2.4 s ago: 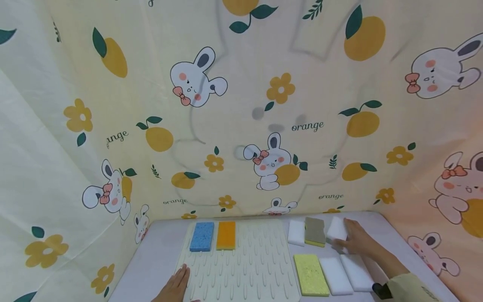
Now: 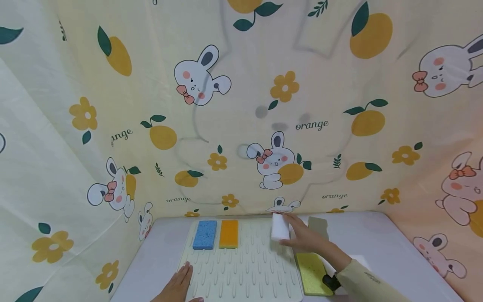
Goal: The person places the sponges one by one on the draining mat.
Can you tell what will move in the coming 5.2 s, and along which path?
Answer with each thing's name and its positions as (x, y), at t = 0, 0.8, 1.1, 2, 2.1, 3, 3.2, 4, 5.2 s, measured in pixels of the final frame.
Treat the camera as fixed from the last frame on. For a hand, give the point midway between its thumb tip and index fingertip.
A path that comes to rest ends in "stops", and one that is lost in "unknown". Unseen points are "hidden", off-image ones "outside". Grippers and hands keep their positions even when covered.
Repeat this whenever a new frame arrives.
white sponge: (280, 227) (261, 231) (258, 232) (257, 232) (257, 233) (252, 232) stops
right hand: (285, 227) (266, 231) (264, 232) (263, 232) (262, 233) (258, 232) (257, 232) (257, 233) (274, 225)

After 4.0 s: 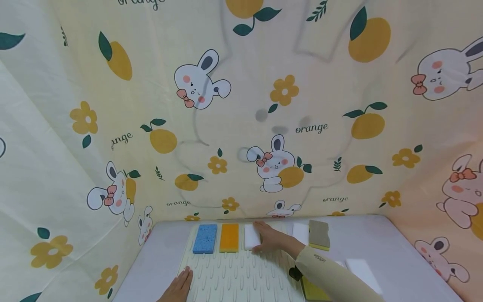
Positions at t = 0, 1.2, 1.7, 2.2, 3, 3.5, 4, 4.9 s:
right hand: (258, 237) (275, 229) (287, 228) (301, 227) (317, 231) (321, 231) stops

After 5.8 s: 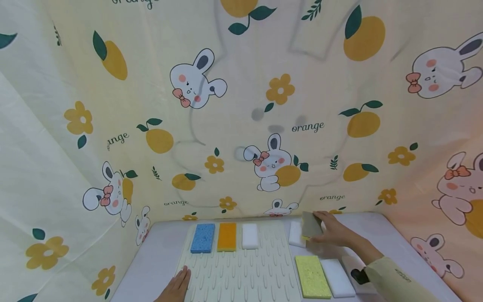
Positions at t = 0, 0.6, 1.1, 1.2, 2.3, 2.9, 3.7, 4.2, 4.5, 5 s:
gray and yellow scouring sponge: (311, 226) (299, 228) (288, 229) (285, 229) (273, 233) stops
right hand: (315, 226) (303, 227) (293, 228) (291, 228) (278, 231) (275, 232) (298, 231) (326, 242) (340, 253) (353, 264)

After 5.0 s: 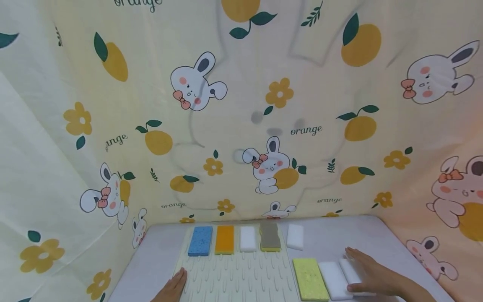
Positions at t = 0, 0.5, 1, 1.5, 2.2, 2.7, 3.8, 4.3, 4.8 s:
white sponge: (355, 276) (355, 276) (356, 276) (357, 276) (358, 262) (344, 256) (306, 253) (287, 254) (271, 253)
right hand: (350, 266) (357, 273) (361, 275) (361, 275) (362, 261) (348, 255) (311, 253) (293, 254) (277, 253)

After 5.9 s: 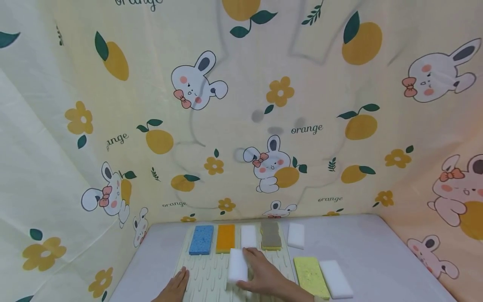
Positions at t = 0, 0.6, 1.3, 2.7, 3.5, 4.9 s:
white sponge: (238, 267) (222, 272) (208, 274) (204, 279) stops
right hand: (243, 265) (226, 271) (213, 273) (209, 276) (226, 263) (279, 257)

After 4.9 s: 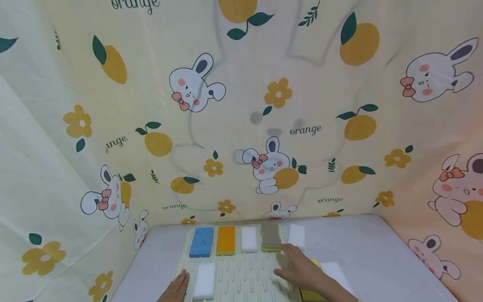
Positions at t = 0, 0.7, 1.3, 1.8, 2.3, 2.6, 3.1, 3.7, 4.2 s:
white sponge: (337, 278) (337, 278) (337, 278) (337, 278) (336, 281) (337, 280) (337, 280) (336, 275) (329, 268)
right hand: (279, 258) (299, 257) (322, 265) (332, 272) (335, 277) (338, 278) (339, 278) (341, 271) (333, 266)

